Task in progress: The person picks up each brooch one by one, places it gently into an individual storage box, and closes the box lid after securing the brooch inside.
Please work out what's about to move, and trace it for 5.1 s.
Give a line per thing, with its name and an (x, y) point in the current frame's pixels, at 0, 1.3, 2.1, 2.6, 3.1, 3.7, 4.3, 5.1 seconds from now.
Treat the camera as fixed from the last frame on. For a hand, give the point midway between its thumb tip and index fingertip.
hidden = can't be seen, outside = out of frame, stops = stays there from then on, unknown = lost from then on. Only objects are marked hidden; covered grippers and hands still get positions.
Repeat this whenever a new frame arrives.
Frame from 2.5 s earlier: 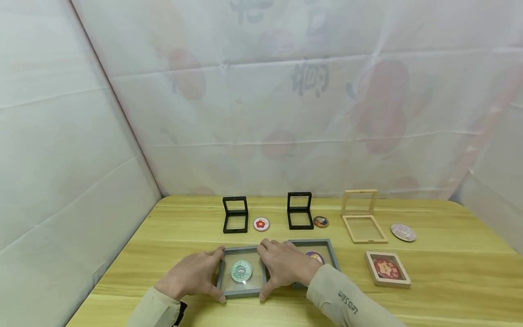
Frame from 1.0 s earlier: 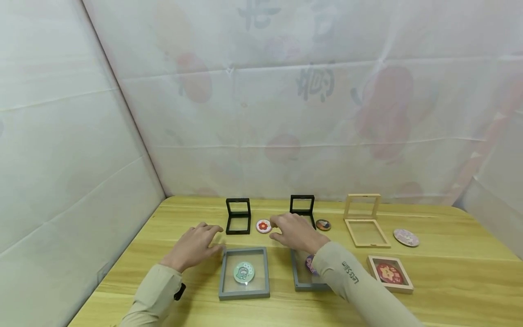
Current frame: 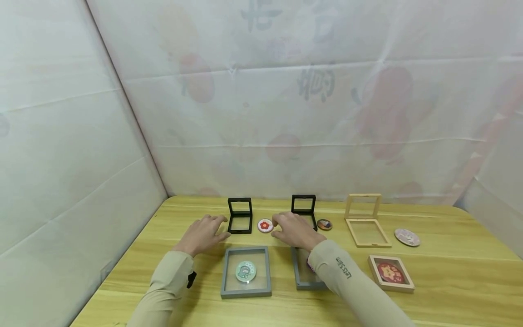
left hand: (229, 231) (227, 215) (232, 211) (231, 213) (235, 219) (237, 222) (233, 226) (239, 232)

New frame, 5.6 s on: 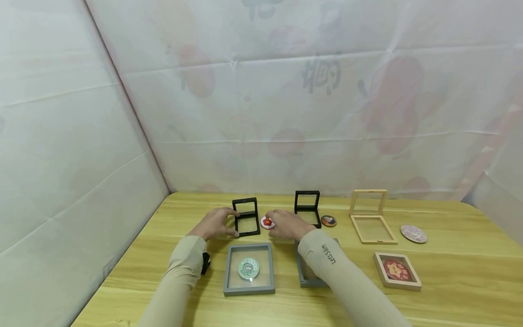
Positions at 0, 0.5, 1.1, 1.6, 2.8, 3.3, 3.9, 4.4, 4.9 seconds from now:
white brooch with red flower: (268, 222) (268, 221) (267, 222) (267, 224) (262, 220) (260, 221) (256, 223) (253, 224) (251, 224)
right hand: (271, 229) (271, 227) (268, 226) (271, 227) (265, 224) (263, 226) (260, 229) (257, 230) (255, 229)

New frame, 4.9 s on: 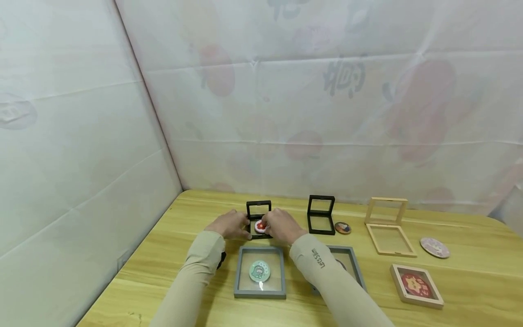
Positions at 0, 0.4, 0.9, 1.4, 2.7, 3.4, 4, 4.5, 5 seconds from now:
left hand: (253, 237) (252, 240) (253, 238) (252, 230) (248, 206) (249, 201) (251, 203) (250, 206) (253, 210)
right hand: (266, 231) (264, 232) (264, 231) (275, 220) (279, 212) (277, 210) (272, 204) (270, 207) (271, 217)

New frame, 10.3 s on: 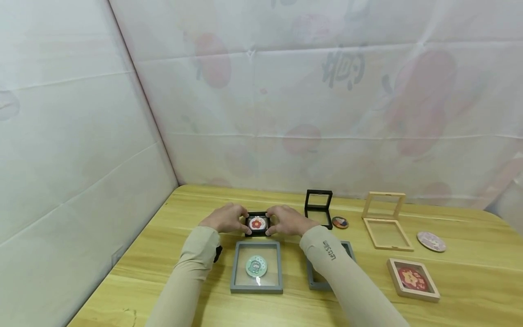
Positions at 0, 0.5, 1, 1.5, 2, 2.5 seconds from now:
right hand: (268, 227) (269, 226) (268, 228) (267, 227) (267, 226) (267, 213)

